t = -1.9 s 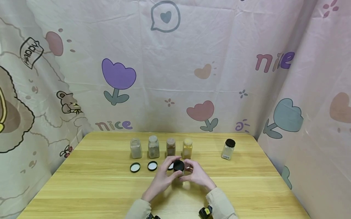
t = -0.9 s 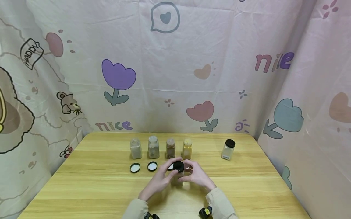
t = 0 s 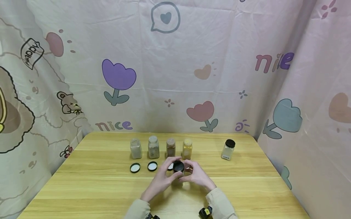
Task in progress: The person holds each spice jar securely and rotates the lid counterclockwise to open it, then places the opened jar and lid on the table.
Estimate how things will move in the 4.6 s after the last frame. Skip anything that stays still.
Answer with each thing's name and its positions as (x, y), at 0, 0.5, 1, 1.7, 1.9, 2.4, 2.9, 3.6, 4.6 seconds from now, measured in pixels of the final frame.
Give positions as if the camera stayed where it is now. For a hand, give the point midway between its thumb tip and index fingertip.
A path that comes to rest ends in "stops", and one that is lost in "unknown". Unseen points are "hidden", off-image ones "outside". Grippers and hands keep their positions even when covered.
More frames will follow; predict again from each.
glass spice jar of beige powder: (178, 176) (178, 176) (179, 175) (183, 175) (186, 174) (193, 172) (201, 166) (204, 155) (202, 150)
black jar lid: (178, 167) (178, 167) (176, 163) (173, 163) (175, 166) (176, 172) (179, 176) (186, 179) (196, 167)
left hand: (179, 167) (178, 167) (176, 164) (174, 164) (175, 168) (177, 174) (181, 180) (186, 182) (195, 168)
right hand: (174, 175) (174, 175) (174, 175) (179, 176) (182, 176) (191, 174) (199, 168) (201, 154) (209, 148)

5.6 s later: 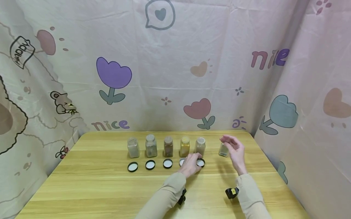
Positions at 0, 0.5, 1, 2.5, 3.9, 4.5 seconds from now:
labeled glass spice jar of pale powder: (224, 149) (224, 149) (225, 149) (222, 161) (182, 175) (171, 177)
black jar lid: (227, 140) (227, 140) (227, 140) (225, 152) (183, 165) (172, 167)
left hand: (198, 164) (196, 163) (182, 164) (172, 165) stops
right hand: (222, 141) (229, 137) (226, 143) (221, 158) (179, 172) (167, 173)

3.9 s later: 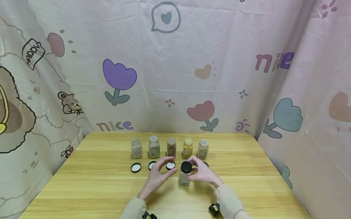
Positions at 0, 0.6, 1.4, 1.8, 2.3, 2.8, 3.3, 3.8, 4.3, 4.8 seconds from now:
labeled glass spice jar of pale powder: (185, 176) (174, 178) stops
black jar lid: (186, 167) (175, 168) stops
right hand: (182, 174) (170, 174) stops

